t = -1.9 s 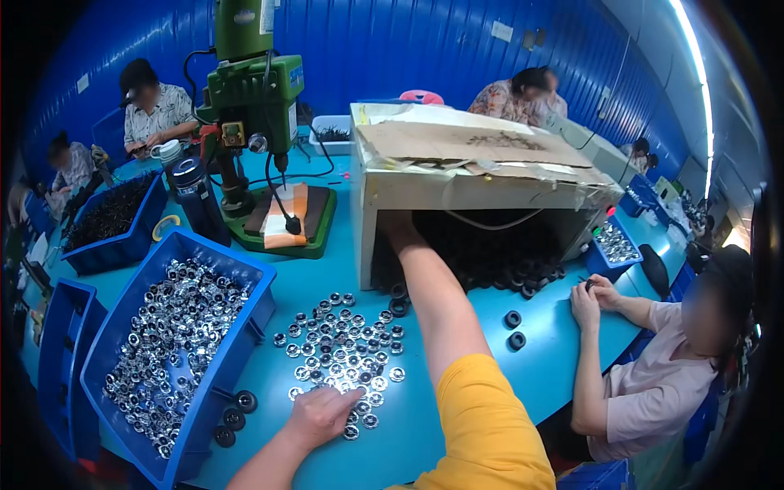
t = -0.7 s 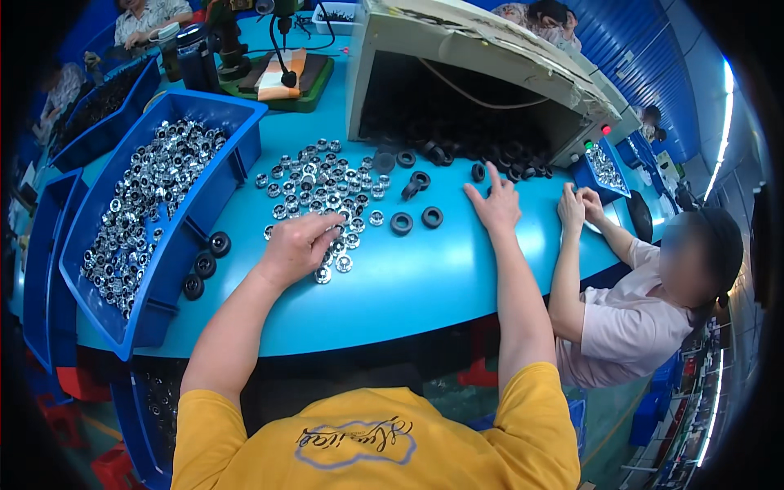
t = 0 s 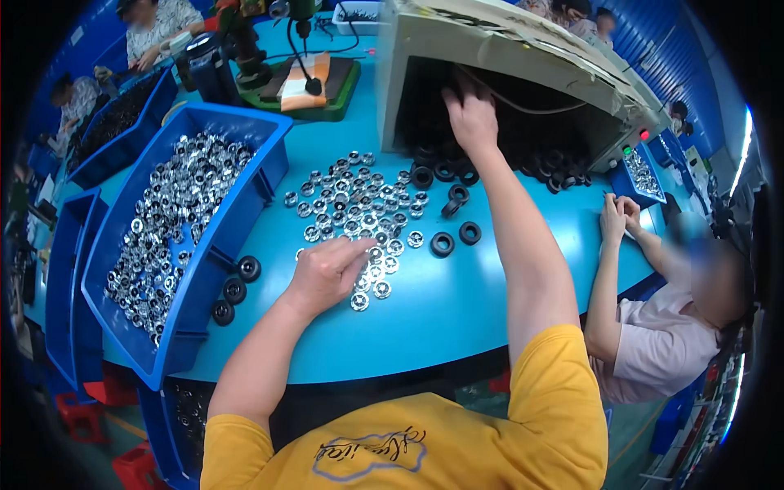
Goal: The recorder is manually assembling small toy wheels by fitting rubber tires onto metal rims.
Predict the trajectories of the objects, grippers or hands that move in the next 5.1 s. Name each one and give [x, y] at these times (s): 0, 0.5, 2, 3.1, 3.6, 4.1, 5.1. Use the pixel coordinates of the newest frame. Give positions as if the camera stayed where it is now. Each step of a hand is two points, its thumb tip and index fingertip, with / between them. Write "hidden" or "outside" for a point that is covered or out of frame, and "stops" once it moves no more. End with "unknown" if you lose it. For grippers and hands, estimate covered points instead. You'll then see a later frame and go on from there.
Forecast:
black rubber tire: [470, 233] [473, 231] [334, 225] [338, 229] [343, 232] [347, 231] [351, 236]
chrome wheel rim: hidden hidden [372, 224] [363, 226] [355, 228] [355, 231] [356, 236]
left hand: [366, 257]/[374, 245] [352, 239]/[358, 229] [354, 241]/[340, 204] [352, 245]/[339, 214] [356, 245]/[348, 213] [356, 248]/[353, 209] [355, 244]/[360, 212]
right hand: [454, 99]/[462, 87] [476, 231]/[484, 222] [367, 231]/[367, 204] [363, 239]/[363, 213] [362, 240]/[360, 218] [361, 240]/[360, 225] [358, 231]/[361, 218]

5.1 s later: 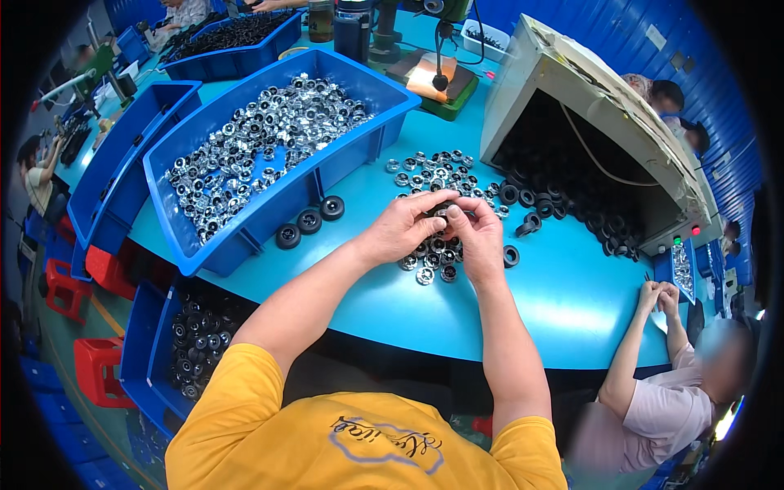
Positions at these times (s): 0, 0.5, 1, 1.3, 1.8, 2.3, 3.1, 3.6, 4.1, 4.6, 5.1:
black rubber tire: [442, 213] [446, 212] [446, 213] [445, 212] [447, 222] [445, 224] [448, 208] [438, 203] [434, 204] [442, 203] [430, 199]
left hand: [443, 221]/[456, 196] [441, 231]/[455, 193] [439, 231]/[445, 197] [445, 228]/[451, 188] [449, 236]/[464, 207] [453, 241]/[467, 208] [450, 230]/[457, 195] [443, 209]/[450, 193] [446, 212]/[447, 191] [440, 199]/[454, 187] [443, 203]/[450, 191]

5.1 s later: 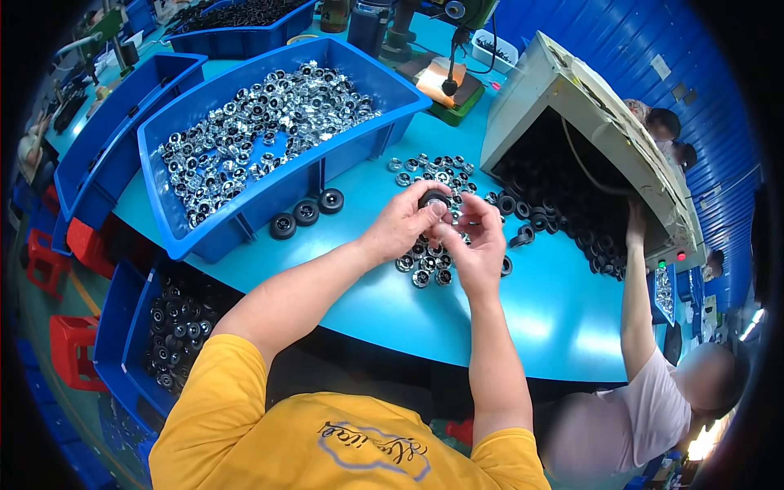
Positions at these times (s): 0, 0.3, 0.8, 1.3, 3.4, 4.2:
black rubber tire: [434, 202] [438, 210] [443, 214] [446, 210] [434, 205] [438, 213]
left hand: [447, 207]/[453, 196] [444, 218]/[455, 201] [442, 223]/[457, 203] [449, 204]/[463, 207] [444, 227]/[448, 194] [446, 230]/[448, 199]
right hand: [441, 225]/[460, 197] [439, 227]/[437, 203] [442, 224]/[441, 207] [446, 215]/[441, 204] [562, 291]/[526, 254] [445, 230]/[458, 201]

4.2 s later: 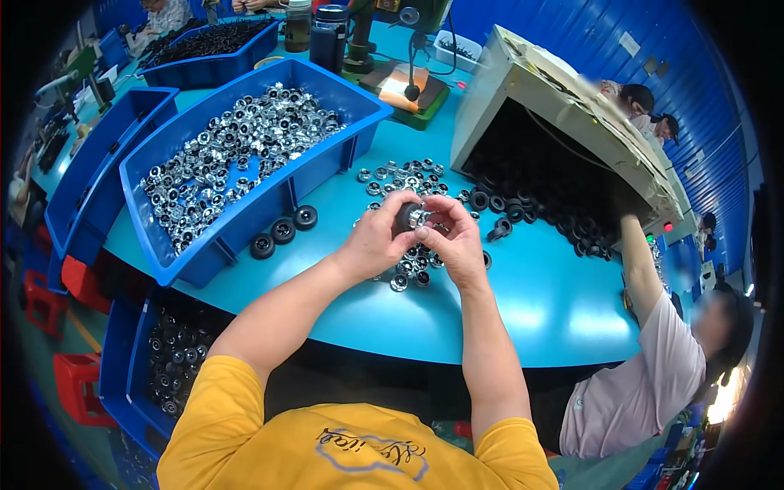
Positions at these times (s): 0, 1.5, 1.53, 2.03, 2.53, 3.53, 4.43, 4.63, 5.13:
black rubber tire: [409, 217] [416, 220] [419, 223] [432, 260] hidden hidden hidden hidden hidden
chrome wheel rim: [418, 217] [530, 249] [530, 253] [525, 248] [525, 248] [525, 248] [527, 250] [501, 233] [437, 229]
black rubber tire: hidden hidden hidden hidden hidden [455, 206] [426, 221] [425, 223] [406, 215]
left hand: [419, 232]/[417, 202] [413, 216]/[423, 218] [415, 217]/[425, 221] [430, 247]/[444, 237] [422, 248]/[431, 226] [425, 233]/[432, 217] [422, 222]/[420, 234] [424, 227]/[419, 232] [424, 238]/[399, 215]
right hand: [417, 232]/[427, 202] [523, 250]/[529, 240] [524, 256]/[530, 246] [426, 276]/[430, 258] [505, 170]/[507, 167] [465, 199]/[453, 197] [519, 252]/[524, 244] [494, 240]/[499, 225] [433, 232]/[436, 211]

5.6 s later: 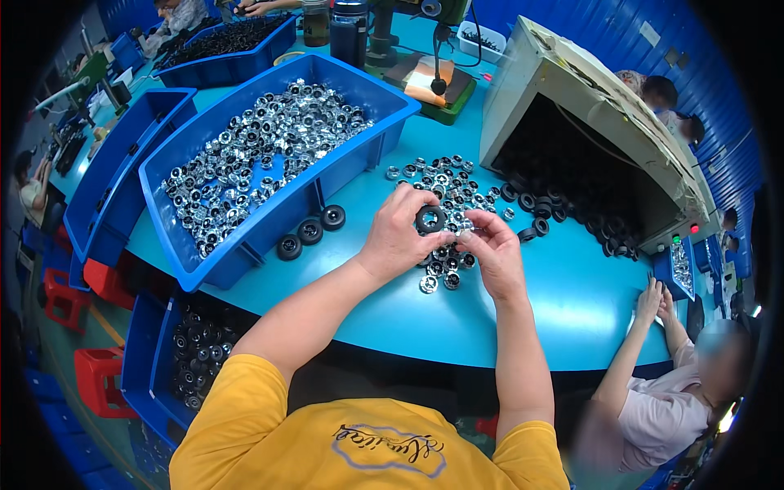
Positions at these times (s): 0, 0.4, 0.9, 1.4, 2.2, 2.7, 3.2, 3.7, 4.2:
chrome wheel rim: [466, 233] [462, 235] [460, 233] [461, 234] [456, 231] [455, 230] [455, 233] [442, 226] [447, 226]
black rubber tire: [430, 220] [428, 218] [431, 218] [434, 219] [445, 225] [444, 226] [451, 228] [438, 220] [444, 222]
left hand: [448, 239]/[435, 207] [446, 238]/[434, 207] [446, 239]/[440, 205] [448, 239]/[446, 200] [430, 201]/[458, 222] [431, 203]/[455, 225] [446, 218]/[460, 214] [445, 223]/[452, 211] [448, 224]/[457, 214]
right hand: [463, 236]/[465, 216] [457, 239]/[460, 218] [456, 240]/[460, 219] [454, 241]/[460, 220] [447, 242]/[459, 223] [447, 241]/[459, 221] [447, 245]/[457, 226] [446, 245]/[449, 222] [453, 240]/[454, 227]

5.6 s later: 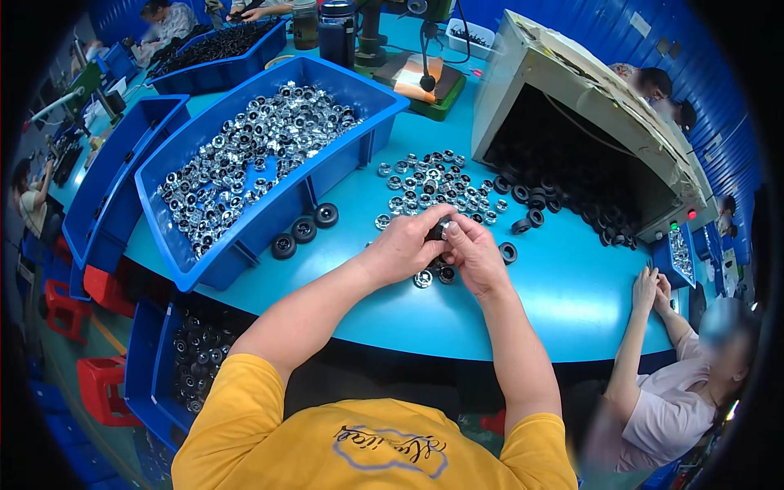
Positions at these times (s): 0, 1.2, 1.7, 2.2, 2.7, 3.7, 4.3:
chrome wheel rim: [448, 230] [448, 228] [450, 224] [439, 222] [441, 212] [448, 215] [451, 224]
black rubber tire: [440, 229] [442, 230] [445, 227] [435, 221] [437, 211] [444, 214] [447, 228]
left hand: [441, 245]/[452, 213] [449, 246]/[455, 216] [453, 243]/[460, 213] [443, 217]/[452, 212] [443, 211]/[449, 199] [448, 229]/[449, 207] [450, 243]/[455, 210]
right hand: [449, 225]/[436, 219] [450, 223]/[441, 218] [456, 216]/[447, 215] [452, 222]/[443, 212] [451, 216]/[446, 205] [454, 213]/[452, 201] [446, 222]/[448, 216]

